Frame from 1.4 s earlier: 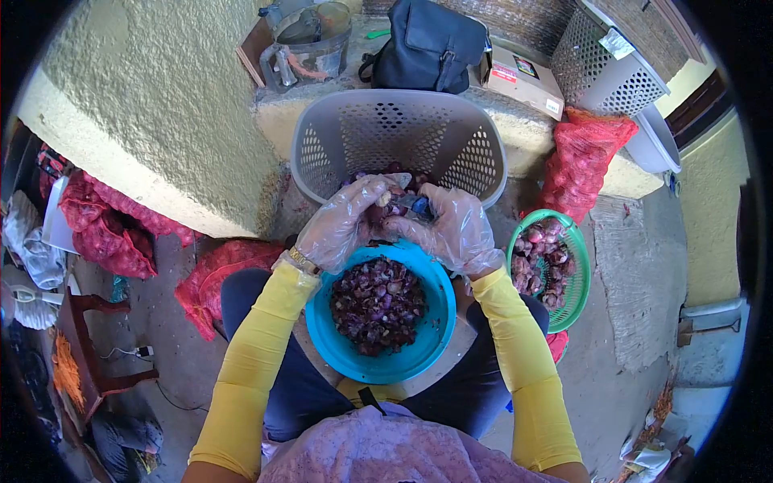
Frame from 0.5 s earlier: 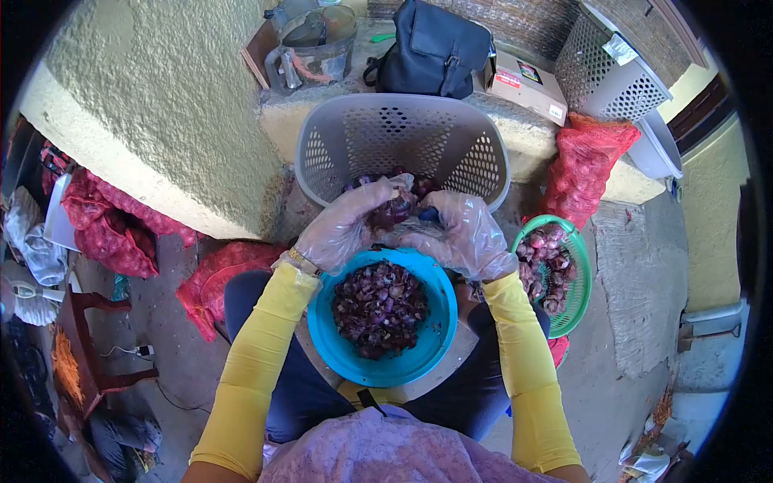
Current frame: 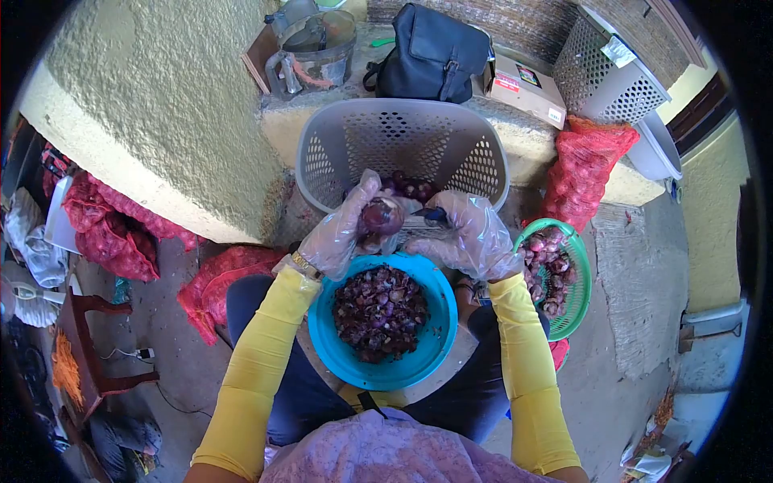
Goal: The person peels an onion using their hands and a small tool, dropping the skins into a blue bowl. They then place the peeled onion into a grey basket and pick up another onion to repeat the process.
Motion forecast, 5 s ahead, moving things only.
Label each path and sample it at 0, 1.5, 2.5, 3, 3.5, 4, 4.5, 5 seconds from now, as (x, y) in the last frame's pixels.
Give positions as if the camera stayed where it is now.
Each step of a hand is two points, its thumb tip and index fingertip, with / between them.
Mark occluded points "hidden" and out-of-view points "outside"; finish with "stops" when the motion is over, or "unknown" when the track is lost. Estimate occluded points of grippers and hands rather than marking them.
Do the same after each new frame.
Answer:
red onion: (380, 216) (386, 242) (385, 242) (387, 240) (384, 241) (386, 233) (384, 238) (381, 227)
blue-handled knife: (429, 214) (417, 242) (415, 241) (419, 235) (416, 238) (422, 230) (414, 234) (408, 258)
left hand: (372, 177)/(408, 204) (390, 200)/(412, 234) (389, 192)/(416, 236) (387, 196)/(413, 226) (385, 202)/(403, 214) (380, 185)/(403, 228) (391, 196)/(417, 227) (377, 183)/(393, 227)
right hand: (414, 247)/(433, 221) (400, 268)/(390, 233) (402, 259)/(396, 239) (402, 262)/(393, 226) (401, 257)/(397, 235) (402, 262)/(417, 236) (398, 260)/(408, 235) (389, 272)/(397, 247)

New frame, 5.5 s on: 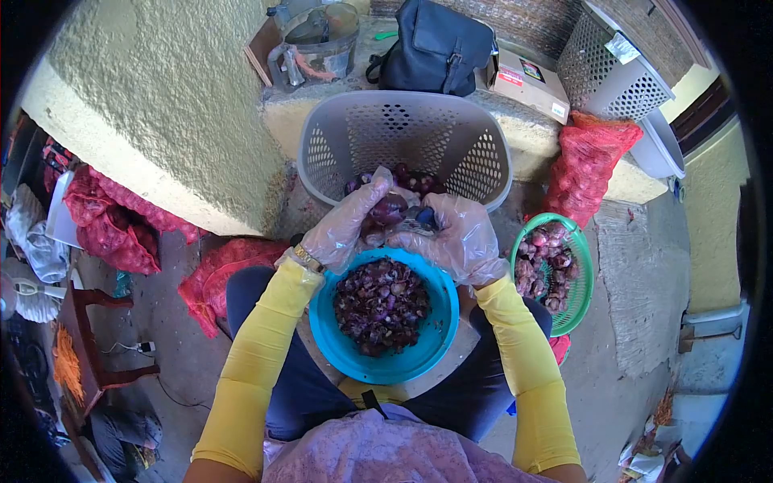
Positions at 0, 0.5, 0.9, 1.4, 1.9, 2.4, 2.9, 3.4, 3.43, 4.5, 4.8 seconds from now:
red onion: (386, 211) (389, 215) (386, 213) (383, 208) (374, 199) (382, 209) (393, 202) (380, 191) (379, 191) (391, 191) (385, 196)
blue-handled knife: (423, 217) (420, 218) (416, 219) (404, 235) (389, 257) (410, 212) (413, 216) (404, 237) (404, 237) (425, 200) (429, 201)
left hand: (379, 171)/(408, 195) (383, 177)/(417, 206) (382, 182)/(410, 209) (372, 168)/(403, 195) (362, 162)/(390, 188) (360, 162)/(401, 188) (375, 177)/(404, 184) (361, 164)/(388, 169) (361, 164)/(387, 170) (388, 185)/(400, 169) (401, 219)/(392, 173)
right hand: (394, 244)/(408, 210) (393, 242)/(400, 206) (391, 234)/(401, 215) (382, 249)/(417, 234) (384, 276)/(410, 251) (385, 241)/(406, 198) (389, 228)/(421, 216) (385, 275)/(402, 234) (386, 276)/(403, 234) (402, 210)/(403, 205) (405, 207)/(403, 197)

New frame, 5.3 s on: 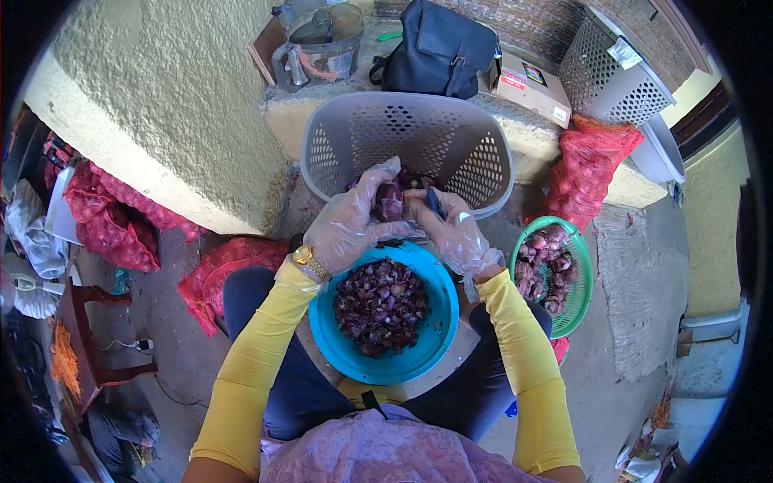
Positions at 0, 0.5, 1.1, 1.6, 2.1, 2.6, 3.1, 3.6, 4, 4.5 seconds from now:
blue-handled knife: (432, 203) (424, 210) (439, 202) (444, 196) (445, 199) (448, 194) (427, 268) (421, 249) (420, 235) (413, 232)
left hand: (406, 233)/(391, 169) (406, 234)/(392, 179) (407, 229)/(405, 184) (402, 232)/(402, 183) (400, 236)/(407, 181) (396, 231)/(402, 179) (389, 232)/(394, 192) (394, 229)/(400, 193) (400, 229)/(404, 195) (397, 223)/(400, 193)
right hand: (408, 205)/(402, 203) (409, 221)/(406, 211) (414, 201)/(407, 203) (418, 196)/(409, 199) (414, 198)/(410, 201) (426, 194)/(421, 207) (413, 276)/(407, 264) (410, 278)/(423, 244) (420, 262)/(429, 231) (412, 257)/(423, 223)

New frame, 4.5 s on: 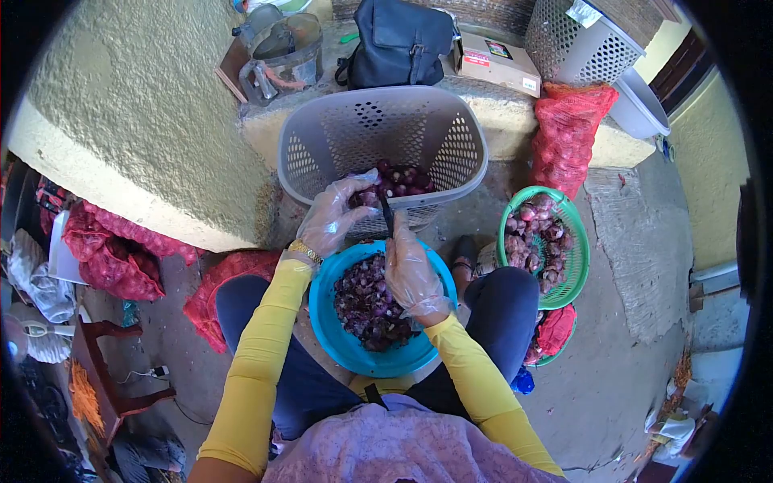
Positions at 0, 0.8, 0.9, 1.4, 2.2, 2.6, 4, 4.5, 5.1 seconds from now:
red onion: (366, 198) (364, 197) (364, 197) (365, 198) (356, 199) (338, 191) (326, 172) (327, 173) (320, 180)
blue-handled knife: (389, 219) (383, 212) (383, 213) (380, 211) (379, 222) (402, 195) (394, 165) (379, 175) (391, 176)
left hand: (372, 213)/(371, 184) (371, 214)/(372, 186) (371, 214)/(372, 185) (368, 212)/(371, 181) (365, 215)/(366, 187) (336, 191)/(338, 166) (297, 150)/(338, 143) (297, 149)/(338, 148) (290, 153)/(336, 160)
right hand: (392, 243)/(397, 209) (386, 253)/(392, 229) (386, 254)/(392, 232) (380, 259)/(393, 210) (382, 261)/(384, 226) (404, 226)/(397, 215) (404, 176)/(382, 187) (382, 196)/(368, 183) (385, 179)/(371, 167)

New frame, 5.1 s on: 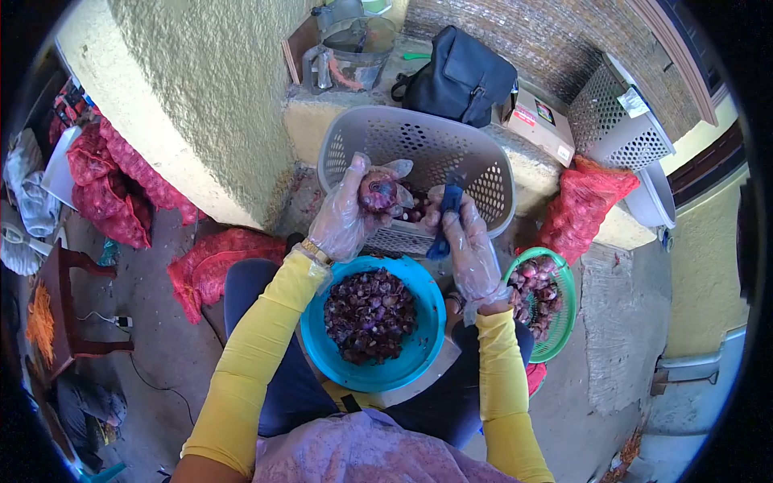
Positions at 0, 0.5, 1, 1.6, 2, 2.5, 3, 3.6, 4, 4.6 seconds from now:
red onion: (378, 191) (400, 199) (400, 201) (403, 202) (401, 203) (405, 205) (403, 212) (401, 218) stops
blue-handled knife: (448, 210) (425, 209) (421, 213) (418, 228) (429, 214) (422, 225) stops
left hand: (359, 155)/(398, 177) (381, 160)/(415, 183) (383, 161)/(418, 181) (386, 163)/(420, 184) (387, 165)/(421, 182) (393, 175)/(420, 181) (394, 175)/(421, 198) (399, 180)/(426, 201) (396, 180)/(420, 202) (397, 179)/(420, 204)
right hand: (443, 211)/(432, 195) (401, 223)/(428, 216) (400, 222)/(420, 213) (401, 235)/(419, 225) (407, 230)/(431, 217) (402, 235)/(423, 230) (404, 245)/(431, 223) (402, 243)/(422, 219) (402, 240)/(423, 229) (402, 243)/(428, 222)

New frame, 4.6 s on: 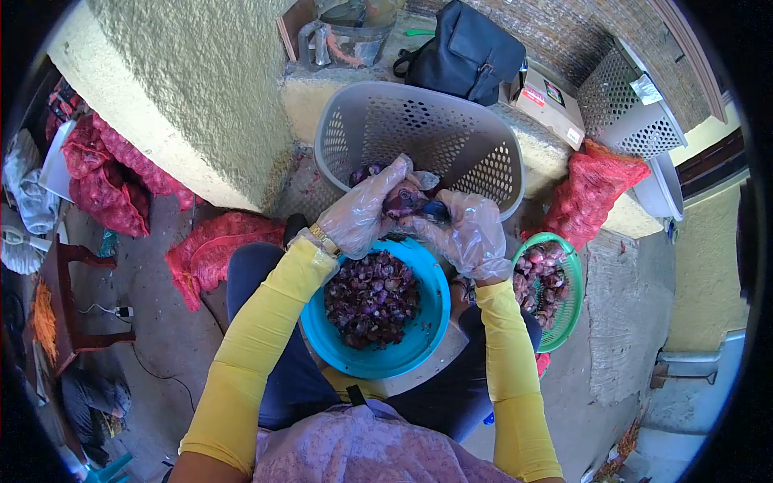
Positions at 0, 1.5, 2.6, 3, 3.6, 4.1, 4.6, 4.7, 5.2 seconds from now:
blue-handled knife: (431, 210) (429, 212) (431, 211) (427, 218) (430, 207) (428, 208) (419, 219) (415, 224) (428, 213)
left hand: (398, 158)/(423, 186) (398, 159)/(419, 186) (400, 159)/(418, 185) (395, 157)/(415, 184) (393, 153)/(421, 179) (392, 155)/(418, 177) (388, 154)/(412, 178) (386, 152)/(411, 175) (391, 158)/(417, 163)
right hand: (404, 229)/(432, 205) (407, 223)/(432, 212) (412, 218)/(435, 214) (406, 225)/(429, 217) (406, 221)/(433, 206) (407, 218)/(431, 208) (400, 227)/(428, 220) (396, 237)/(426, 224) (406, 230)/(432, 209)

